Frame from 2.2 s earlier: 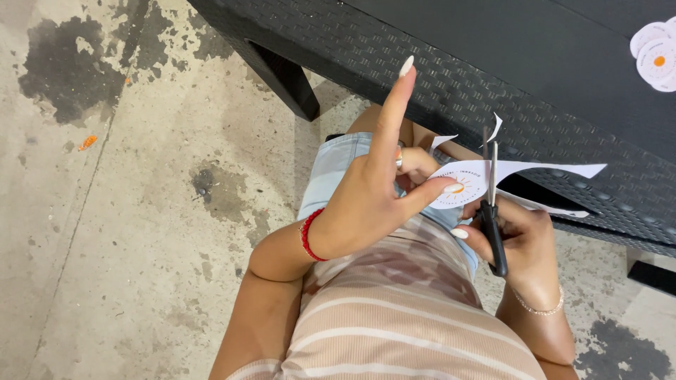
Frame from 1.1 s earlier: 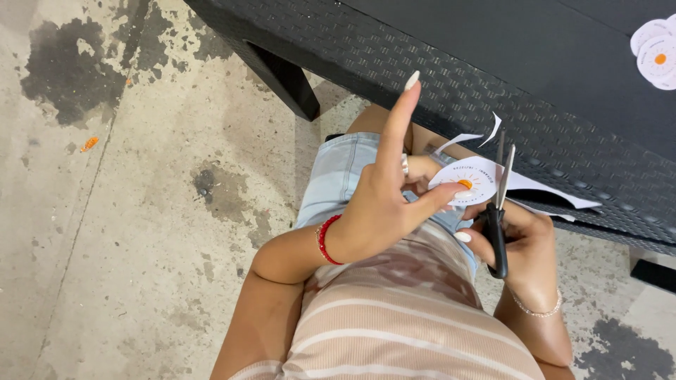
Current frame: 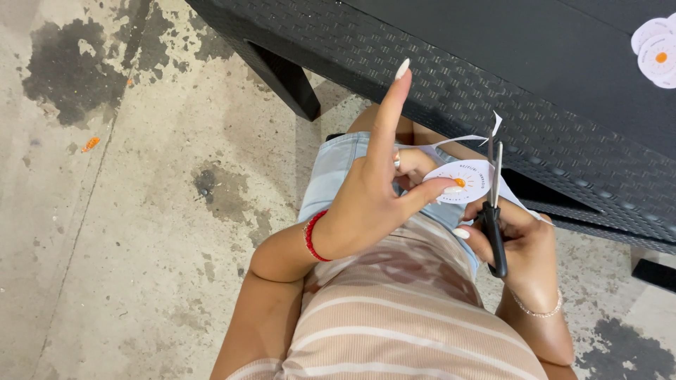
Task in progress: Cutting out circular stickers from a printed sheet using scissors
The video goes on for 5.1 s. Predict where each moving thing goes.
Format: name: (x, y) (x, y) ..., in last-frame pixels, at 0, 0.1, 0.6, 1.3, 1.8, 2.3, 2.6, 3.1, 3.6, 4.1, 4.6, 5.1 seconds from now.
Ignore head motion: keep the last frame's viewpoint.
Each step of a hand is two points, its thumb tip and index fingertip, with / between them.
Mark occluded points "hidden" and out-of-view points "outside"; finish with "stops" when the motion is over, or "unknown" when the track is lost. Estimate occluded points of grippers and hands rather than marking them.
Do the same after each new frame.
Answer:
black-handled scissors: (491, 209) (491, 209) (489, 209) (489, 212) (486, 212) (484, 213) (484, 213) (486, 215) (484, 215) (565, 189) (543, 173) outside
round sun sticker: (459, 182) (459, 182) (457, 180) (456, 193) (450, 190) (448, 189) (448, 187) (449, 198) (446, 194) (434, 155) (475, 184) outside
white printed sticker sheet: (508, 192) (508, 192) (504, 200) (520, 207) (517, 211) (511, 212) (511, 212) (508, 208) (506, 205) (503, 152) (503, 152) (528, 154)
left hand: (452, 182)/(403, 76) (451, 181)/(403, 75) (451, 175)/(394, 70) (449, 191)/(411, 82) (447, 181)/(401, 71) (446, 176)/(397, 66) (444, 172)/(385, 65) (446, 187)/(408, 83) (448, 181)/(403, 72) (426, 145)/(430, 90) (558, 314)/(590, 314) (503, 132)/(520, 91)
right hand: (457, 230)/(467, 222) (455, 231)/(467, 225) (453, 232)/(468, 228) (456, 236)/(468, 229) (456, 238)/(467, 227) (453, 241)/(466, 234) (455, 242)/(464, 233) (456, 242)/(467, 235) (456, 242)/(467, 239) (507, 204)/(527, 186) (490, 187)/(521, 171) outside

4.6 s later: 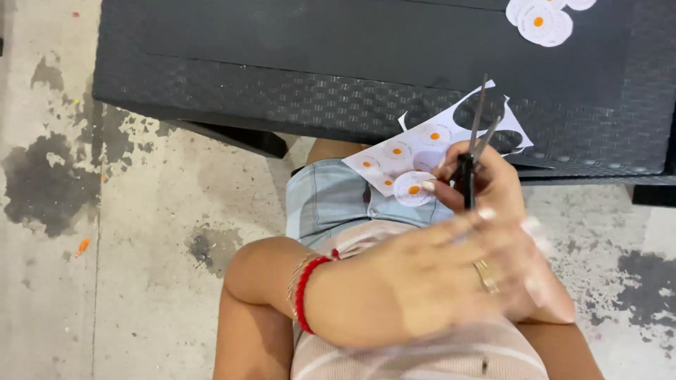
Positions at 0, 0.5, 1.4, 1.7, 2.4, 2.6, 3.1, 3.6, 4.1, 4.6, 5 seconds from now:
black-handled scissors: (468, 160) outside (580, 147) (494, 173) (439, 158) (446, 156) (446, 156) (445, 153) (443, 154) (442, 160) (450, 158)
round sun sticker: (414, 189) (560, 25) (519, 17) stops
white printed sticker sheet: (433, 146) (455, 144) (403, 64) (227, 63) (319, 101) (323, 104) (319, 107) (320, 106) (321, 103) (323, 81) (330, 91)
left hand: (490, 302)/(522, 292) (418, 137)/(417, 98) (388, 159)/(386, 147) (269, 127)/(257, 108) (368, 167)/(335, 136) (378, 172)/(350, 142) (375, 173)/(350, 143) (373, 168)/(349, 141) (370, 168)/(345, 141) (356, 165)/(327, 137) (367, 173)/(340, 147)
right hand: (429, 187)/(449, 165) (588, 25)/(614, 5) (525, 153)/(560, 127) (432, 221)/(429, 191) (409, 192)/(409, 179) (414, 186)/(417, 180) (419, 182)/(423, 181) (421, 178)/(425, 177) (420, 179)/(425, 182) (418, 185)/(423, 187) (422, 189)/(427, 180)

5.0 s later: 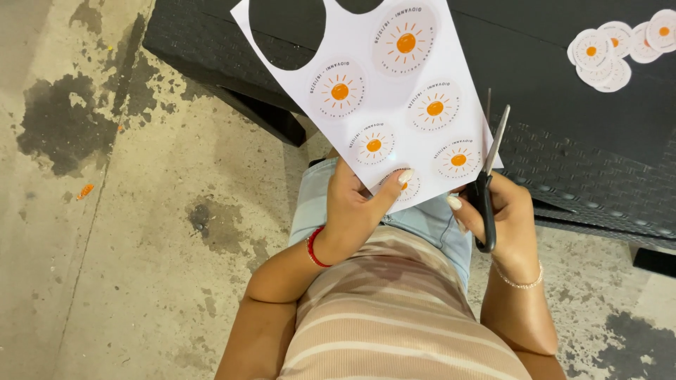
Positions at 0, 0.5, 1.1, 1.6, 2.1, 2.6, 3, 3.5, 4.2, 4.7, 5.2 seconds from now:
black-handled scissors: (485, 177) (482, 178) (476, 180) (470, 187) (472, 187) (472, 186) (468, 190) (465, 193) (467, 193) (464, 196) (457, 203)
white printed sticker sheet: (380, 87) (380, 85) (390, 61) (398, 55) (398, 63) (403, 62) (417, 55) (429, 55) (443, 67) (455, 72) (470, 82)
left hand: (404, 174)/(380, 142) (400, 174)/(378, 141) (389, 169)/(366, 134) (383, 166)/(360, 146) (385, 173)/(362, 145) (385, 172)/(363, 145) (380, 168)/(358, 144) (378, 163)/(358, 139) (400, 183)/(370, 138) (399, 180)/(366, 136) (393, 179)/(366, 129)
right hand: (450, 202)/(455, 194) (449, 198)/(455, 199) (447, 202)/(453, 204) (440, 211)/(447, 207) (441, 211)/(447, 204) (441, 207)/(448, 206) (440, 211)/(446, 208) (440, 213)/(447, 210) (437, 219)/(444, 214) (436, 218)/(444, 216) (431, 225)/(439, 221)

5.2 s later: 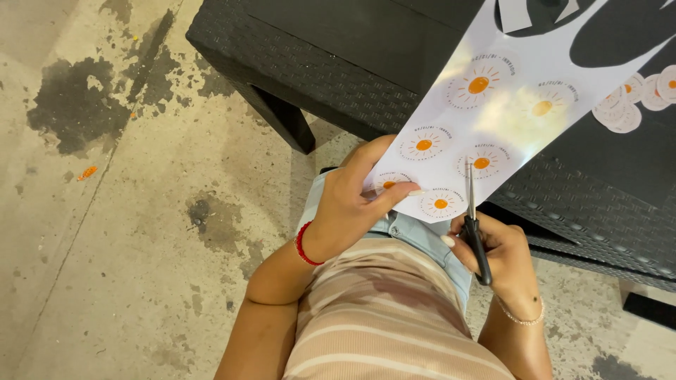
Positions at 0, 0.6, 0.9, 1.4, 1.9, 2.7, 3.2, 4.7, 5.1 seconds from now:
black-handled scissors: (471, 220) (469, 217) (463, 216) (468, 220) (469, 218) (465, 223) hidden (454, 258) (457, 230)
white printed sticker sheet: (505, 103) (511, 97) (517, 84) (529, 97) (535, 99) (539, 109) (356, 47) (471, 55) (493, 79)
left hand: (418, 186)/(399, 136) (408, 201)/(393, 153) (441, 199)/(431, 161) (455, 201)/(438, 166) (453, 200)/(435, 171) (449, 202)/(433, 181) (347, 112)/(326, 92) (415, 167)/(408, 147) (427, 191)/(416, 165)
right hand: (444, 238)/(452, 235) (438, 233)/(445, 229) (432, 231)/(439, 227) (435, 239)/(440, 236) (438, 233)/(443, 227) (435, 241)/(443, 237) (441, 295)/(443, 276) (435, 282)/(434, 280) (427, 259)/(426, 248)

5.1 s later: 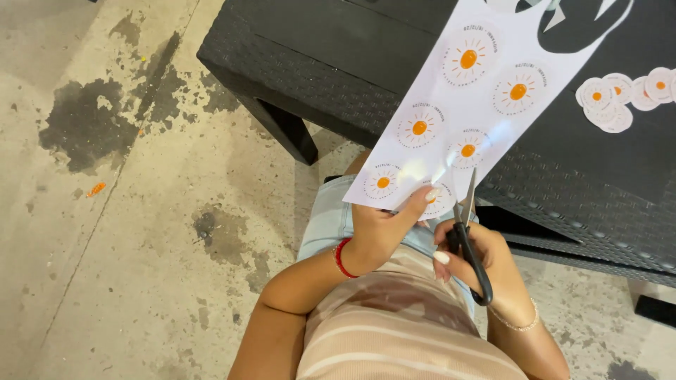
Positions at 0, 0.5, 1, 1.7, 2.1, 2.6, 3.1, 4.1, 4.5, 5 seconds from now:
black-handled scissors: (462, 229) (465, 224) (464, 223) (464, 227) (465, 229) (466, 230) (467, 232) (456, 216) stops
white printed sticker sheet: (488, 84) (503, 101) (510, 108) (527, 123) (532, 135) (537, 145) (535, 162) (513, 160) (527, 184) (531, 194)
left hand: (431, 191)/(420, 167) (440, 207)/(426, 174) (441, 213)/(427, 186) (433, 211)/(424, 195) (431, 208)/(418, 204) (434, 209)/(417, 171) (435, 208)/(399, 117) (432, 194)/(399, 131) (437, 206)/(407, 136) (433, 205)/(405, 134)
right hand: (434, 257)/(433, 247) (436, 247)/(441, 247) (442, 245)/(445, 239) (443, 248)/(448, 243) (445, 250)/(449, 244) (443, 251)/(454, 253) (445, 257)/(456, 257) (438, 239)/(430, 233) (436, 236)/(436, 234) (438, 238)/(440, 236)

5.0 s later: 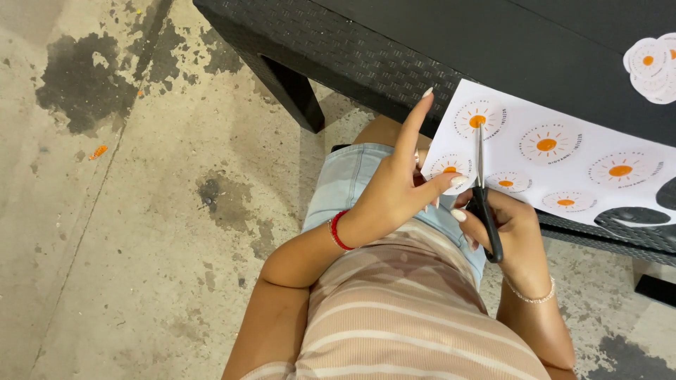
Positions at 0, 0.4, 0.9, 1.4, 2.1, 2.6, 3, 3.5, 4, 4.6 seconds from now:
white printed sticker sheet: (570, 169) (575, 171) (561, 186) (530, 154) (533, 173) (532, 163) (533, 163) (530, 175) (521, 178) (513, 175)
right hand: (455, 212)/(457, 211) (457, 213)/(461, 214) (456, 216)/(461, 216) (453, 222)/(456, 215) (451, 221)/(475, 225) (455, 223)/(466, 219) (454, 217)/(471, 223) (454, 220)/(464, 217) (454, 224)/(463, 219) (454, 229)/(464, 223)

